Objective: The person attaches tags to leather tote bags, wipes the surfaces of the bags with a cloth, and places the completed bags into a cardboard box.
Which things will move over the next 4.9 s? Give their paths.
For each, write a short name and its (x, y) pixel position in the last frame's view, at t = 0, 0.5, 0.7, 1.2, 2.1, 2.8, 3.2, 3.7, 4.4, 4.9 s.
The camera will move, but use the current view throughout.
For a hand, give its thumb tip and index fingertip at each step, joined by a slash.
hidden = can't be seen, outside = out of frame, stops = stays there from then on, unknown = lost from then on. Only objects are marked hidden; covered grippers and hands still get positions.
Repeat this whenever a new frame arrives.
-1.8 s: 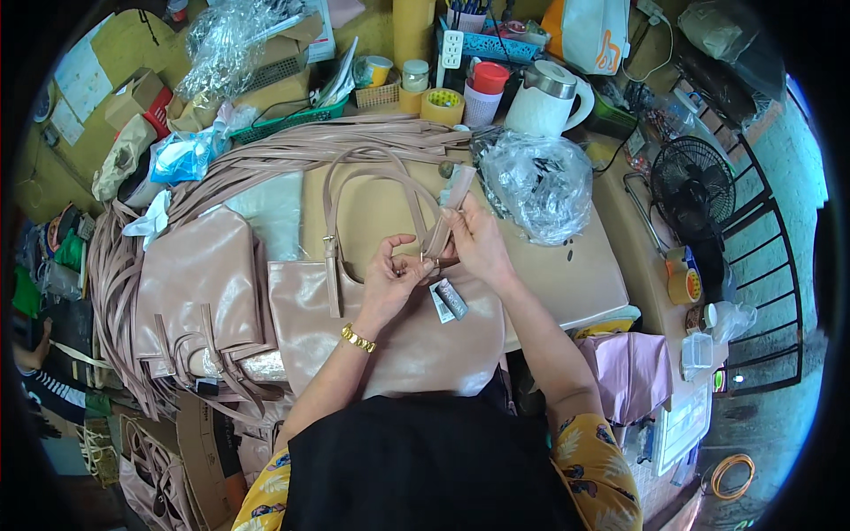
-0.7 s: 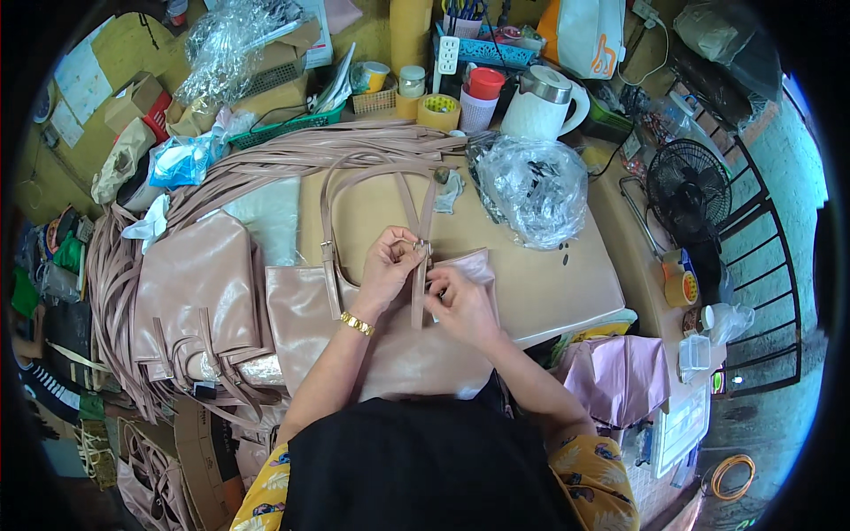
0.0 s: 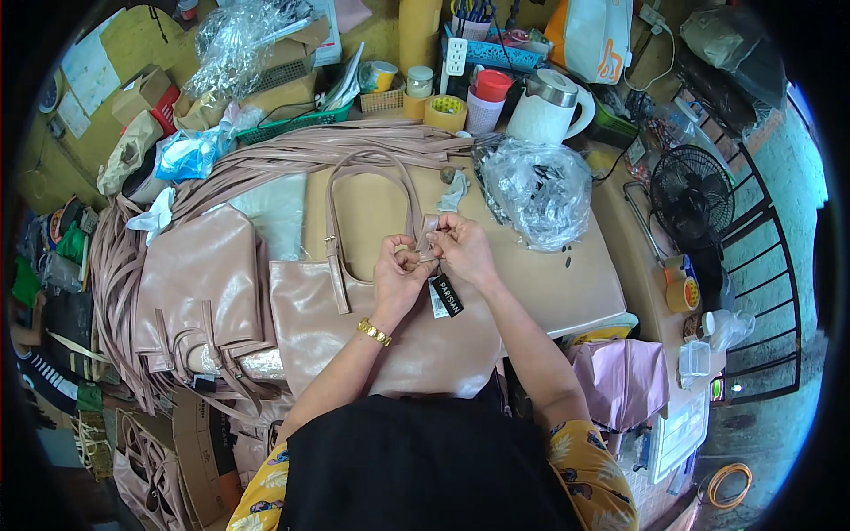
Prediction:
black and white hang tag: (445, 296) (445, 295) (443, 294) (440, 295) (413, 289) (420, 290) (412, 260) (404, 226) (396, 223) (398, 220)
left hand: (430, 265)/(412, 243) (432, 266)/(410, 243) (428, 265)/(409, 243) (424, 246)/(413, 233) (415, 230)/(423, 232) (414, 227)/(398, 217) (420, 230)/(408, 226) (421, 228)/(419, 230) (420, 229)/(404, 222) (422, 232)/(405, 221)
right hand: (430, 232)/(430, 231) (431, 245)/(435, 240) (427, 246)/(432, 245) (429, 265)/(423, 240) (422, 263)/(416, 249) (426, 288)/(424, 270) (433, 279)/(435, 261) (424, 265)/(419, 261) (422, 263)/(437, 253) (422, 319)/(431, 317)

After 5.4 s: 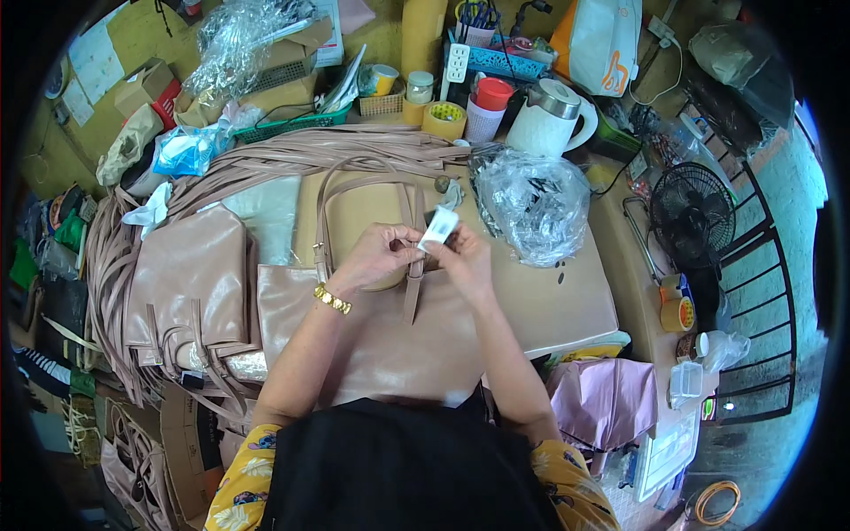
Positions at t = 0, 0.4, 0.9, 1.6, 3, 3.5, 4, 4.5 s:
pink leather tote bag: (372, 335) (373, 333) (376, 321) (352, 307) (361, 297) (77, 393) hidden hidden
black and white hang tag: (440, 228) (406, 298) (369, 274) (355, 238) (353, 243) outside hidden hidden
left hand: (420, 257)/(426, 246) (365, 166)/(376, 148) (310, 213)/(288, 184) (292, 364)/(300, 352) (350, 348)/(351, 314) unknown
right hand: (425, 242)/(442, 216) (437, 340)/(446, 309) (470, 305)/(469, 285) (491, 316)/(470, 308) (466, 299)/(467, 262) (368, 281)/(363, 277) stops

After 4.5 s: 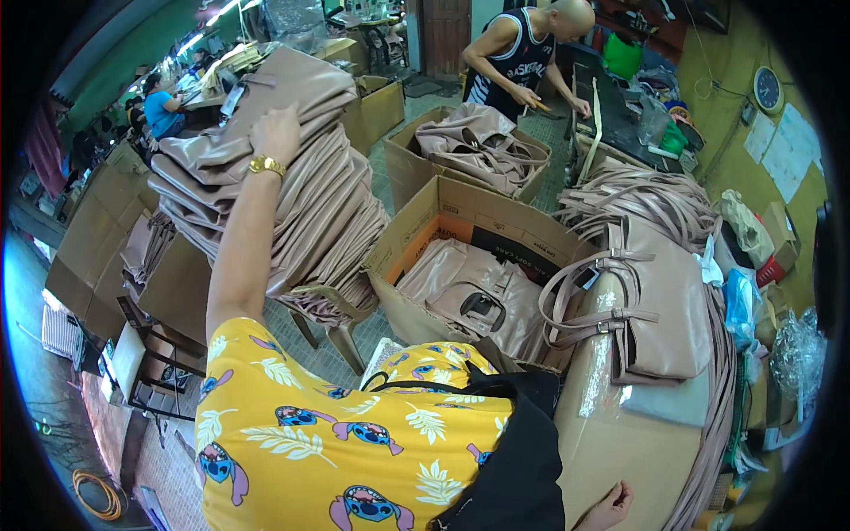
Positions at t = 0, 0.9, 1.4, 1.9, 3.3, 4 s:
pink leather tote bag: (511, 305) (511, 305) (509, 343) (509, 329) (628, 502) (601, 500)
left hand: (278, 107)/(285, 103) (476, 194)/(484, 177) (483, 369)/(486, 345) (494, 327)/(483, 324) (566, 457)/(609, 468) (535, 439)/(568, 451)
right hand: (620, 486)/(623, 484) (618, 499)/(621, 495) outside outside outside outside

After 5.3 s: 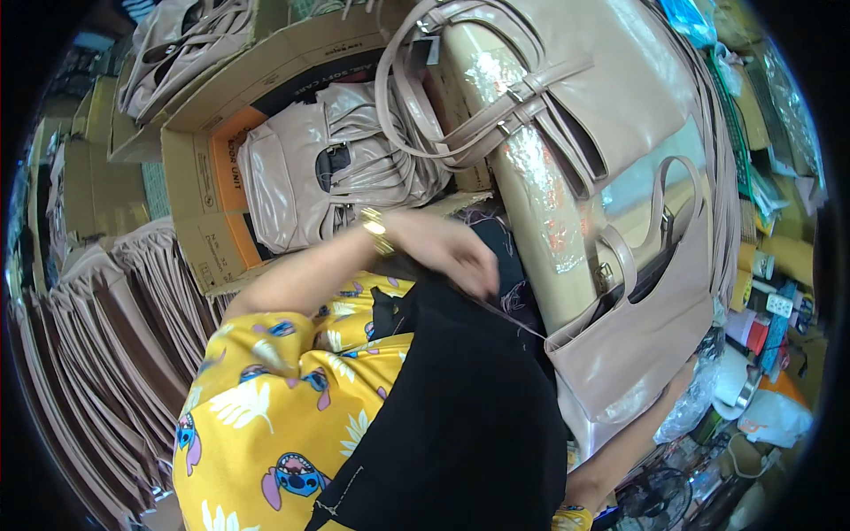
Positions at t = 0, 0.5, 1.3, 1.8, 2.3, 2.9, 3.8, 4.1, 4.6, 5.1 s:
pink leather tote bag: (286, 179) (286, 179) (286, 179) (287, 170) (282, 171) (282, 171) (272, 164) (279, 161) (281, 168) (285, 158)
left hand: (473, 296)/(488, 294) (357, 214)/(360, 201) (371, 206)/(369, 184) (371, 190)/(365, 176) (360, 235)/(368, 217) (369, 225)/(374, 205) (217, 175)/(229, 177) (258, 160)/(270, 164) (361, 186)/(359, 180) (292, 173)/(295, 173)
right hand: (676, 362)/(679, 365) (664, 375)/(667, 378) (660, 381)/(663, 385) (656, 380)/(661, 383) (658, 376)/(661, 379) (654, 378)/(658, 381) (649, 382)/(652, 385) stops

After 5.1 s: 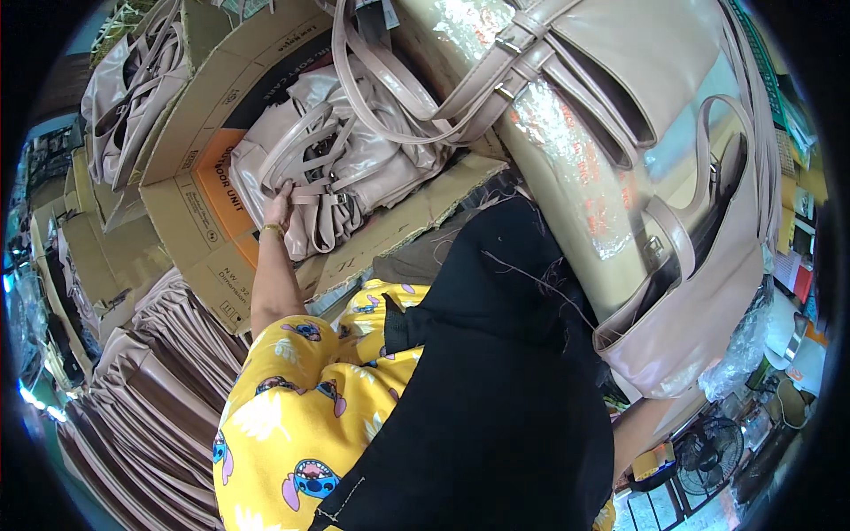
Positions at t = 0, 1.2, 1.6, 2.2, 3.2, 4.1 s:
pink leather tote bag: (697, 305) (695, 288) (706, 300) stops
pink leather tote bag: (276, 166) (314, 181) stops
black thread snips: hidden (667, 385) (678, 367) (640, 330) (634, 355) (610, 353)
left hand: (288, 179)/(291, 178) (580, 341)/(578, 322) (624, 320)/(609, 300) (632, 292)/(623, 288) (586, 319)/(602, 322) (596, 318)/(609, 312)
right hand: (701, 334)/(705, 336) (669, 372)/(677, 368) (681, 345)/(704, 350) (629, 332)/(650, 326) (624, 351)/(646, 347) (597, 349)/(625, 350)

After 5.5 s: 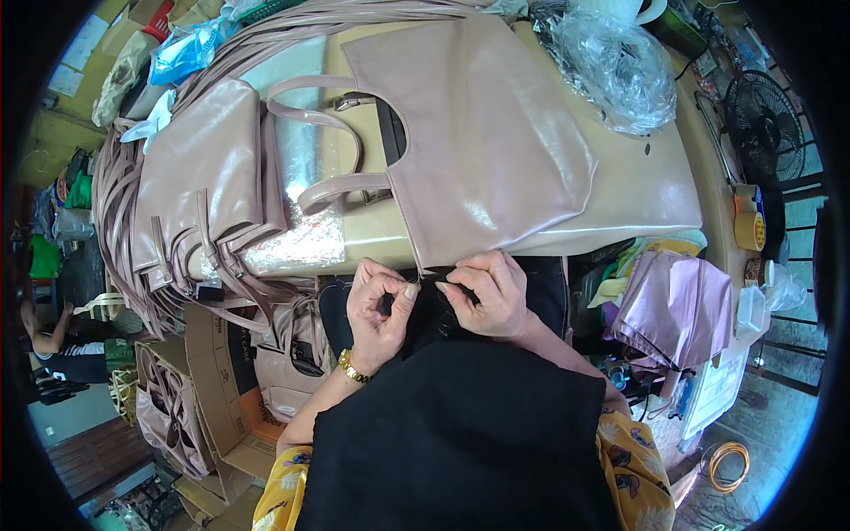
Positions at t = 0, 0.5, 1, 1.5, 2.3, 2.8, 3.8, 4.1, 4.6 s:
pink leather tote bag: (478, 139) (481, 134) (490, 120) (483, 123) (469, 116) (468, 113) (472, 120) (479, 86) (479, 107)
black thread snips: (445, 276) (446, 278) (522, 239) (528, 247) (512, 225) (495, 222) (501, 277) (552, 225) (546, 220)
left hand: (417, 288)/(408, 292) (400, 212)/(423, 196) (480, 243)/(493, 202) (464, 223)/(463, 218) (471, 223)/(468, 218) (478, 223)/(475, 218) (478, 240)/(468, 234) (498, 209)/(492, 207) (506, 197)/(501, 197)
right hand: (449, 279)/(454, 277) (428, 273)/(450, 235) (495, 243)/(488, 243) (501, 245)/(497, 229) (512, 239)/(514, 210) (510, 233)/(509, 212) (476, 270)/(500, 235) (533, 214)/(557, 176) (518, 245)/(516, 221)

